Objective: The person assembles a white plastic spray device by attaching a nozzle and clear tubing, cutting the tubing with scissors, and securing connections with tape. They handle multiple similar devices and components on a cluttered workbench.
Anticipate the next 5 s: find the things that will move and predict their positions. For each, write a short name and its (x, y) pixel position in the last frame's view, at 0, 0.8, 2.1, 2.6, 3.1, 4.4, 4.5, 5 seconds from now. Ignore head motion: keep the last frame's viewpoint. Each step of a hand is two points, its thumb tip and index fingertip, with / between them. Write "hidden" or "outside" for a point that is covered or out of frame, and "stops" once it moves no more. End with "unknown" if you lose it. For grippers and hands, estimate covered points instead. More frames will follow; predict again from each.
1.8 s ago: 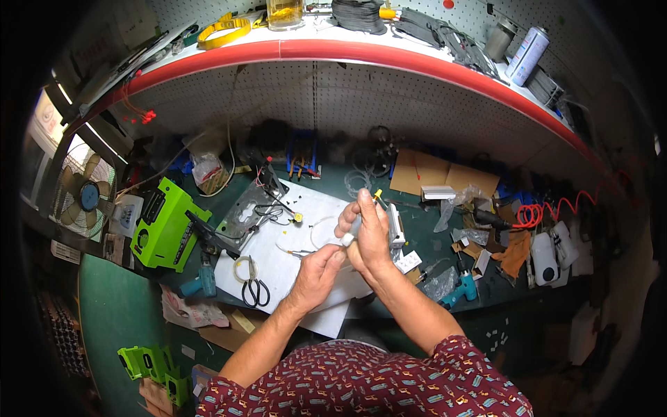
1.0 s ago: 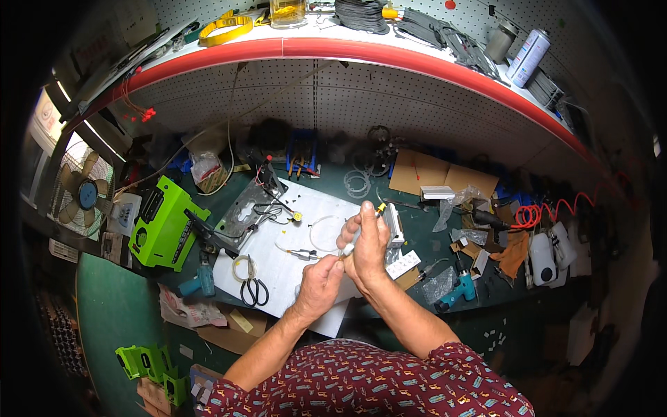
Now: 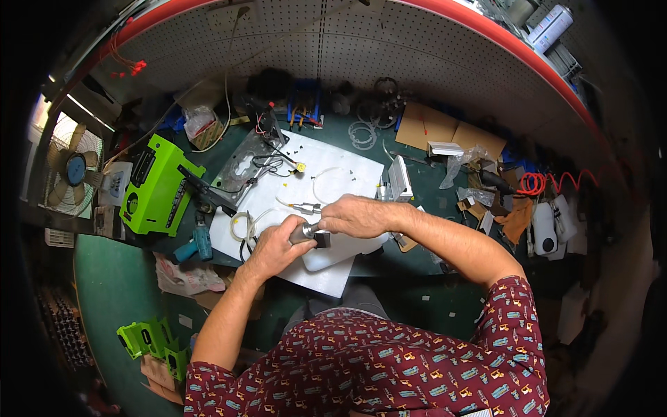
small metal pump with brass nozzle: (303, 232) (293, 236) stops
small glass bottle with black neck: hidden hidden (203, 208) (203, 208) (199, 209) (273, 240) stops
clear plastic tubing: (316, 179) (319, 181) (323, 218) (373, 195) (354, 206) (295, 275) stops
left hand: (312, 244)/(303, 227) (294, 244)/(287, 237) (322, 241)/(321, 235) (229, 238)/(222, 235) (207, 208)/(197, 207) (279, 253)/(271, 228) (277, 253)/(270, 227) (272, 253)/(269, 225)
right hand: (324, 223)/(332, 225) (355, 204)/(352, 200) (329, 233)/(325, 228) (359, 211)/(352, 208) (357, 227)/(356, 222) (303, 230)/(295, 229) stops

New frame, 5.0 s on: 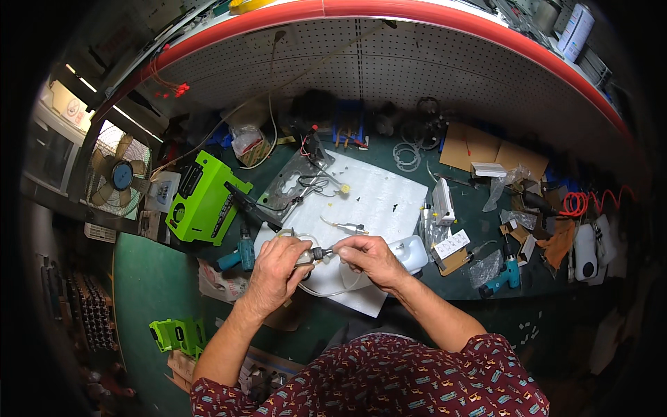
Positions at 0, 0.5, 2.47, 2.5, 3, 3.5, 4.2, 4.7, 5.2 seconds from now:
small glass bottle with black neck: (308, 255) (301, 260) (259, 226) (259, 226) hidden hidden hidden hidden hidden
clear plastic tubing: (329, 294) (323, 296) (375, 221) stops
left hand: (309, 269)/(308, 244) (307, 272)/(303, 250) (384, 254)/(381, 251) stops
right hand: (339, 251)/(332, 252) (333, 253)/(326, 252) (400, 241)/(405, 232) (399, 241)/(404, 233) (398, 243)/(403, 238) stops

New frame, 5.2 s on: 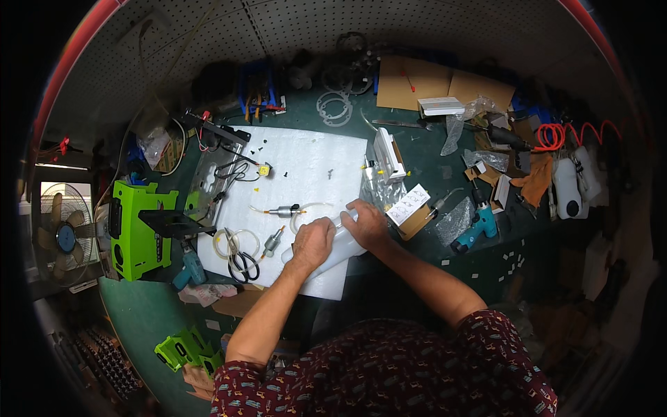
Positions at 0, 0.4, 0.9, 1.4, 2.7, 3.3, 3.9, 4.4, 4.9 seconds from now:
small metal pump with brass nozzle: (272, 242) (272, 242) (272, 242) (272, 242) (272, 242) (272, 242) (272, 242) (283, 262) (296, 256)
white plastic tank: (340, 244) (341, 244) (340, 244) (341, 244) (342, 242) (344, 238) (332, 248) (327, 252) (332, 247)
left hand: (333, 229)/(328, 232) (334, 230)/(331, 231) (334, 231)/(329, 232) (334, 233)/(330, 234) (334, 234)/(328, 234) (321, 230)/(320, 222) (273, 251)/(268, 248) (278, 272)/(274, 267) (290, 265)/(285, 266)
right hand: (344, 215)/(351, 207) (344, 215)/(351, 207) (344, 214)/(351, 207) (345, 216)/(351, 210) (346, 214)/(353, 208) (350, 214)/(356, 208) (347, 225)/(350, 209) (330, 248)/(328, 233) (315, 264)/(321, 240)

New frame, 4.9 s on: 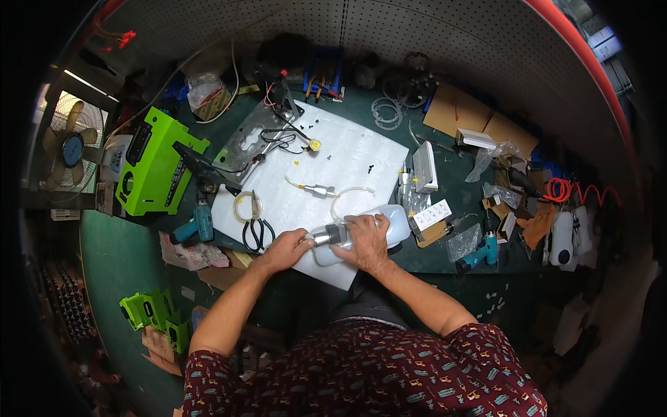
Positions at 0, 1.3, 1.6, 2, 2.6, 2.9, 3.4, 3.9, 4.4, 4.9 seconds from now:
small metal pump with brass nozzle: (320, 236) (329, 236) (333, 236) (336, 234) (336, 234) (340, 232) stops
left hand: (310, 244)/(303, 244) (319, 252)/(318, 242) (324, 247)/(324, 238) (329, 244)/(330, 234) (326, 245)/(330, 235) (330, 241)/(330, 233) (327, 241)/(325, 236) (326, 243)/(327, 238) (284, 225)/(283, 217) (260, 242)/(250, 240)
right hand: (336, 248)/(348, 226) (350, 233)/(351, 225) (352, 233)/(352, 225) (353, 232)/(354, 228) (351, 234)/(352, 230) (353, 230)/(355, 226) (357, 232)/(357, 223) (356, 234)/(356, 227) (376, 215)/(374, 206) (370, 219)/(363, 218)

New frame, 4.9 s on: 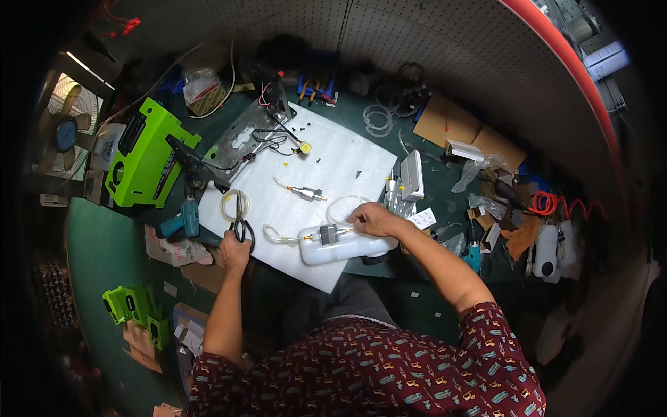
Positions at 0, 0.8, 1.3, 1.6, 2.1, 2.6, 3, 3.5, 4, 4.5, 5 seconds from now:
black-handled scissors: (240, 224) (345, 263) (345, 262) (325, 244) (264, 237) stops
small glass bottle with black neck: (194, 181) (194, 181) (194, 181) (194, 181) (194, 181) (195, 182) (238, 212) (330, 228) (334, 230) (332, 229) (200, 202)
clear plastic tubing: (337, 199) (324, 201) (323, 195) (331, 191) stops
left hand: (246, 240)/(236, 238) (354, 268)/(353, 273) (348, 270)/(345, 277) (326, 262)/(323, 261) (255, 234)/(244, 232) (202, 182)/(194, 179) (248, 216)/(232, 199) (323, 237)/(327, 217) (324, 237)/(329, 222) (325, 237)/(329, 219) (214, 200)/(202, 194)

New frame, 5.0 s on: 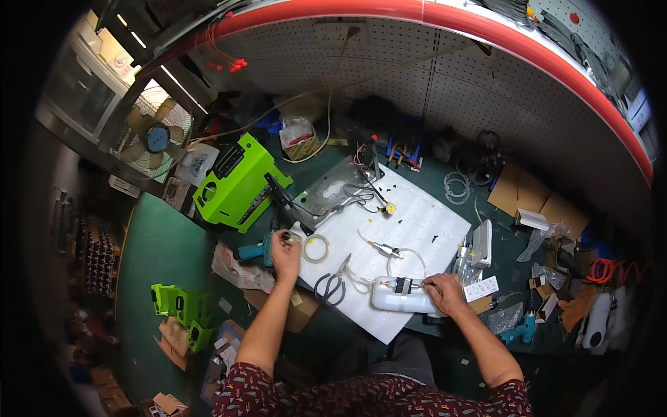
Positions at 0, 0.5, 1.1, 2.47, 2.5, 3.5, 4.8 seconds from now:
small glass bottle with black neck: (286, 239) (271, 229) (283, 221) (283, 221) (283, 221) (283, 221) hidden
left hand: (298, 240)/(287, 232) (284, 229)/(272, 221) (417, 312)/(411, 279) stops

